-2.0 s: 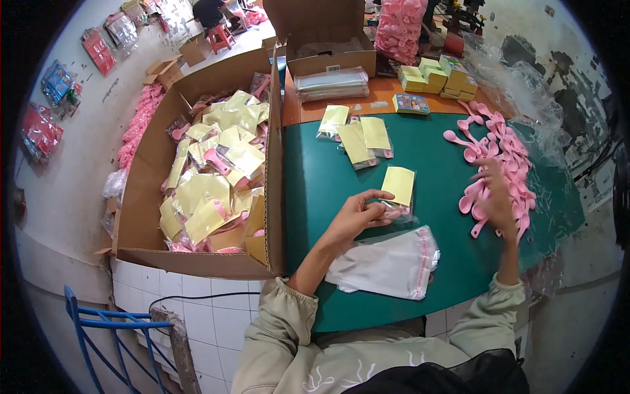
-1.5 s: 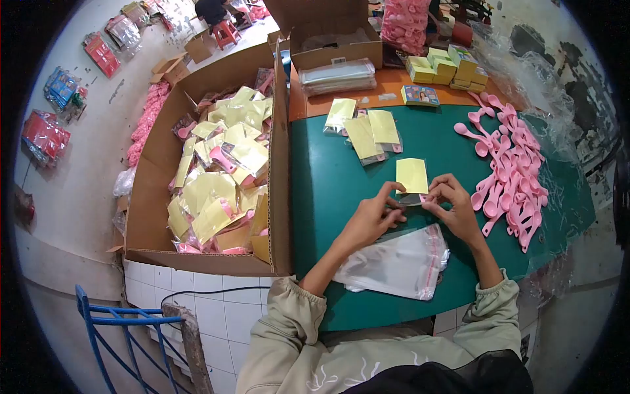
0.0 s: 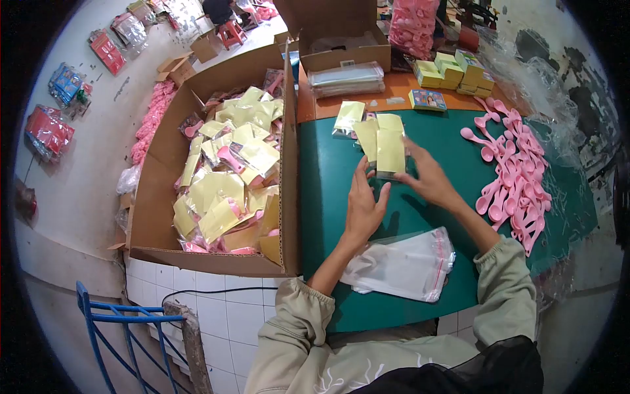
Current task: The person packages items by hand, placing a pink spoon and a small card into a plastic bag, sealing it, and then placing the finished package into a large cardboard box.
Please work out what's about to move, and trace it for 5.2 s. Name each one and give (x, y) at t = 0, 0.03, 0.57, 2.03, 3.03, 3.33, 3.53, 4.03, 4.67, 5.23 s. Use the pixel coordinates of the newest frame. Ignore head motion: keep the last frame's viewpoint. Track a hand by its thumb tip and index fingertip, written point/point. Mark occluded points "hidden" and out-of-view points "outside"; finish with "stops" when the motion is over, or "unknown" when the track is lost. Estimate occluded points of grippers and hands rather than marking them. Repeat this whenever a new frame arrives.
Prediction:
clear packet with yellow card and pink spoon: (390, 154) (391, 152) (371, 117) stops
pink plastic spoon: hidden hidden hidden hidden hidden hidden (453, 144) (435, 215) (423, 176) (411, 195)
clear plastic bag: hidden hidden hidden hidden hidden (408, 257) (410, 254) (398, 251) (408, 223) (412, 197)
pile of pink spoons: (514, 173) (514, 173) (514, 173) (501, 179) (501, 152) stops
left hand: (388, 186)/(367, 156) (385, 184)/(362, 156) (398, 197)/(387, 175) (396, 194)/(387, 175) (426, 249)/(420, 230) (416, 244)/(418, 234) (415, 234)/(419, 226) (410, 224)/(407, 222) (405, 206)/(399, 190) (409, 176)/(411, 168)
right hand: (399, 172)/(403, 141) (392, 172)/(395, 139) (436, 88)/(441, 88) (506, 246)/(528, 199) (425, 169)/(426, 162) (445, 163)/(447, 159) (457, 142)/(459, 139) (438, 200)/(436, 193) (440, 154)/(445, 142) (422, 165)/(429, 155)

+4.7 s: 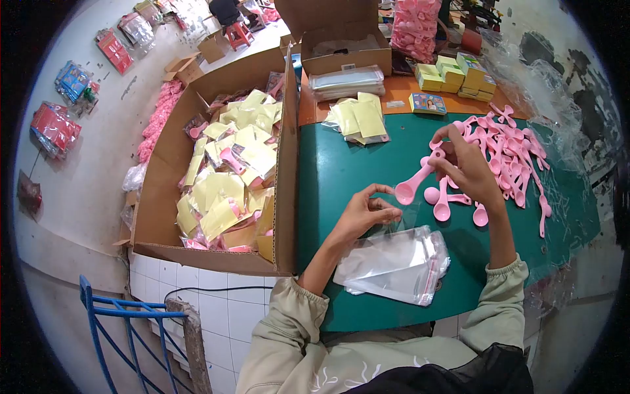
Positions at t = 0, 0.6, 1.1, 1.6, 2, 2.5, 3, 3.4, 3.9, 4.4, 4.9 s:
pink plastic spoon: (415, 180) (403, 199) (386, 187) (378, 187) (372, 185) (383, 198) (390, 180) (393, 170) (403, 163) (398, 193) (405, 176)
clear plastic bag: (402, 227) (405, 201) (395, 165) (387, 165) (375, 173) (395, 193) (397, 171) (398, 164) (403, 162) (386, 177) (394, 171)
picture card with yellow back: hidden hidden (425, 98) (431, 101) (416, 124) (417, 175) (401, 166) (389, 159) (394, 159) (382, 164) (395, 152)
left hand: (398, 209)/(393, 194) (402, 180)/(405, 172) (396, 140)/(408, 151) (390, 146)/(402, 155) (384, 145)/(394, 153) (410, 171)/(408, 160) (382, 167)/(382, 142) (382, 176)/(379, 134) (369, 153)/(372, 152) (379, 188)/(382, 183) (386, 200)/(392, 206)
right hand: (433, 158)/(439, 146) (414, 169)/(422, 159) (450, 109)/(420, 131) (443, 99)/(448, 98) (434, 115)/(434, 111) (419, 180)/(422, 169) (426, 169)/(429, 168) (431, 167)/(438, 166) (413, 169)/(411, 159) (390, 175)/(393, 162) (400, 159)/(408, 150)

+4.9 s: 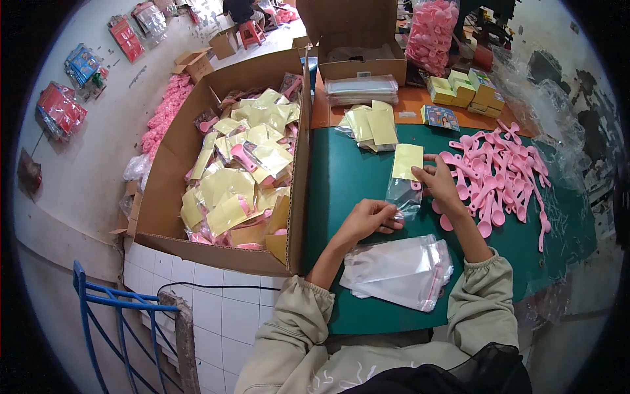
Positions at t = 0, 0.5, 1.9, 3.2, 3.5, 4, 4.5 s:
pink plastic spoon: (415, 185) hidden (414, 191) (414, 205) (415, 204) (397, 199) (380, 194)
clear plastic bag: (406, 179) (401, 182) (406, 191) (402, 188) (401, 187) (389, 160) (378, 174)
picture card with yellow back: (408, 162) (403, 169) (404, 174) (402, 184) (400, 183) (388, 158) (379, 171)
left hand: (397, 207)/(401, 213) (390, 198)/(402, 213) (391, 196)/(407, 202) (394, 206)/(387, 204) (394, 211)/(393, 198) (388, 179)/(375, 148) (415, 248)/(417, 234)
right hand: (412, 168)/(419, 160) (403, 196)/(405, 184) (482, 185)/(482, 159) (421, 200)/(423, 199) (421, 201)/(416, 190) (434, 183)/(429, 163) (466, 183)/(463, 173)

